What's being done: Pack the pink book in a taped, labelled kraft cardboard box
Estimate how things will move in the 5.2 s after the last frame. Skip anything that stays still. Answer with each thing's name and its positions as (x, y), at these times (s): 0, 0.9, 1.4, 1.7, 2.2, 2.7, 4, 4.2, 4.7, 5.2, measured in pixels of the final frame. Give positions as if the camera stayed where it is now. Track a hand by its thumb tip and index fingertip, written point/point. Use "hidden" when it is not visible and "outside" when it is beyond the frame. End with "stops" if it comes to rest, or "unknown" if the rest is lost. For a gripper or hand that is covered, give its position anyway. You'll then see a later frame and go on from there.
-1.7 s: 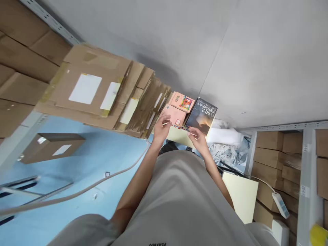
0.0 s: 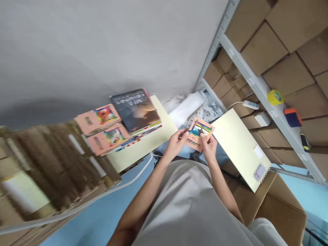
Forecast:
pink book with tree picture: (199, 134) (268, 134) (269, 141) (267, 141) (275, 144) (268, 139) (277, 145) (275, 145) (262, 139) (263, 143)
left hand: (189, 132)/(189, 131) (265, 133)/(259, 133) (263, 139)/(254, 137) (263, 141)/(254, 140) (264, 148)/(262, 142) (263, 140)/(255, 139) (274, 143)/(266, 137) (268, 139)/(260, 137) (254, 135)/(253, 138) (252, 140)/(249, 139)
right hand: (201, 133)/(199, 135) (266, 140)/(271, 136) (272, 144)/(264, 144) (268, 143)/(261, 142) (273, 147)/(264, 145) (272, 147)/(268, 144) (274, 148)/(267, 146) (276, 148)/(270, 147) (258, 145)/(255, 142) (263, 144)/(258, 146)

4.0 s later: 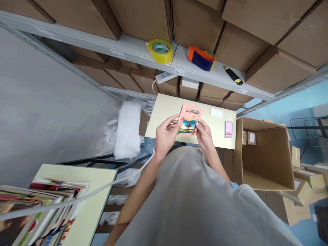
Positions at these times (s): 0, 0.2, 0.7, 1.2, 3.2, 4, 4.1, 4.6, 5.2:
pink book with tree picture: (190, 120) (188, 122) (171, 125) (180, 126) (163, 107) stops
white foam wrapping sheet: hidden hidden hidden hidden hidden (101, 144) (101, 146) (97, 145) (84, 132)
left hand: (183, 122)/(180, 116) (179, 120)/(179, 117) (171, 121)/(178, 122) (175, 127)/(173, 128) (160, 112)/(162, 110) (110, 144)/(107, 145) (110, 145)/(107, 147) (97, 144)/(97, 144) (115, 139)/(118, 138)
right hand: (195, 122)/(194, 120) (193, 123)/(193, 122) (171, 138)/(170, 134) (186, 125)/(188, 126) (168, 108)/(170, 109) (108, 137)/(107, 138) (111, 138)/(111, 139) (110, 137)/(111, 139) (96, 123)/(104, 123)

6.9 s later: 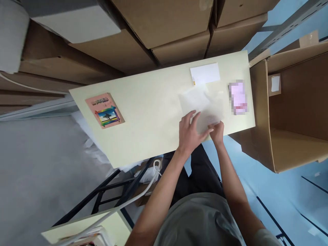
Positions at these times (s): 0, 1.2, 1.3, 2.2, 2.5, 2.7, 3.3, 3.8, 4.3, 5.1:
pink book with tree picture: (105, 111) (105, 111) (105, 111) (105, 111) (105, 111) (105, 111) (100, 115) (173, 111) (191, 111) (191, 111)
white foam wrapping sheet: (201, 107) (188, 119) (187, 118) (172, 117) (176, 116) (161, 118) (166, 119) (166, 119) (166, 119) (171, 117)
left hand: (208, 125)/(199, 112) (154, 123)/(155, 132) (154, 121)/(155, 130) (169, 127)/(165, 117) (170, 129)/(170, 118) (138, 127)/(133, 117) (99, 123)/(102, 128) (173, 120)/(172, 123) (184, 122)/(185, 125) (186, 121)/(185, 126)
right hand: (206, 121)/(206, 122) (220, 112)/(224, 111) (217, 106)/(222, 114) (169, 124)/(173, 111) (171, 125)/(177, 113) (141, 126)/(143, 113) (121, 125)/(118, 119) (182, 112)/(184, 110) (202, 112)/(200, 110) (205, 115)/(206, 111)

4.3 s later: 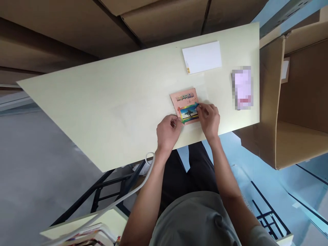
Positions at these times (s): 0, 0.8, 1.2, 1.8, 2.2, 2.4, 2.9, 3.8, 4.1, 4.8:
pink book with tree picture: (186, 107) (186, 107) (183, 103) (183, 104) (175, 110) (161, 110) (165, 113) (122, 125) (133, 121) (59, 121)
white foam wrapping sheet: (159, 116) (162, 115) (159, 114) (158, 114) (149, 116) (142, 114) (152, 113) (120, 122) (129, 118) (47, 116)
left hand: (178, 119)/(179, 122) (181, 118)/(180, 123) (194, 106)/(189, 110) (187, 108)/(188, 109) (177, 117)/(177, 113) (156, 118)/(163, 120) (151, 118)/(153, 118) (116, 135)/(125, 127) (126, 129)/(126, 122) (60, 140)/(51, 126)
right hand: (199, 107)/(198, 105) (203, 110)/(205, 106) (195, 115)/(190, 111) (197, 108)/(197, 107) (182, 119)/(181, 117) (162, 127)/(158, 123) (179, 115)/(175, 107) (132, 136)/(127, 123) (141, 125)/(148, 113) (52, 131)/(74, 115)

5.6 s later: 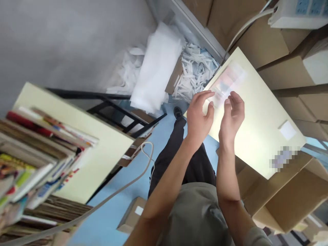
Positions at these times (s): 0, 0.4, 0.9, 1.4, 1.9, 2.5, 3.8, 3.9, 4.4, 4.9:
small kraft cardboard box with white labels: hidden hidden hidden hidden hidden hidden (293, 155) (295, 148) (283, 137) (277, 138)
left hand: (212, 101)/(216, 95) (105, 241)/(115, 214) unknown
right hand: (228, 101)/(230, 92) (143, 222)/(145, 184) unknown

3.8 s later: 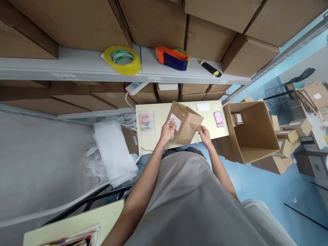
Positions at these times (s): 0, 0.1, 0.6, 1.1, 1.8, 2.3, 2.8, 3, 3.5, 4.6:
small kraft cardboard box with white labels: (183, 124) (182, 120) (186, 117) (189, 117) (189, 119) (190, 119) (187, 115) stops
left hand: (175, 123)/(175, 119) (176, 121)/(175, 117) (175, 118)/(172, 115) (175, 115)/(173, 117) (174, 112)/(177, 119) (173, 113)/(180, 117) (162, 116)/(171, 116) (167, 120)/(169, 120) (176, 123)/(171, 117) (176, 122)/(173, 120)
right hand: (197, 129)/(197, 125) (196, 128)/(196, 125) (200, 124)/(202, 125) (200, 118)/(200, 122) (199, 110)/(197, 118) unknown

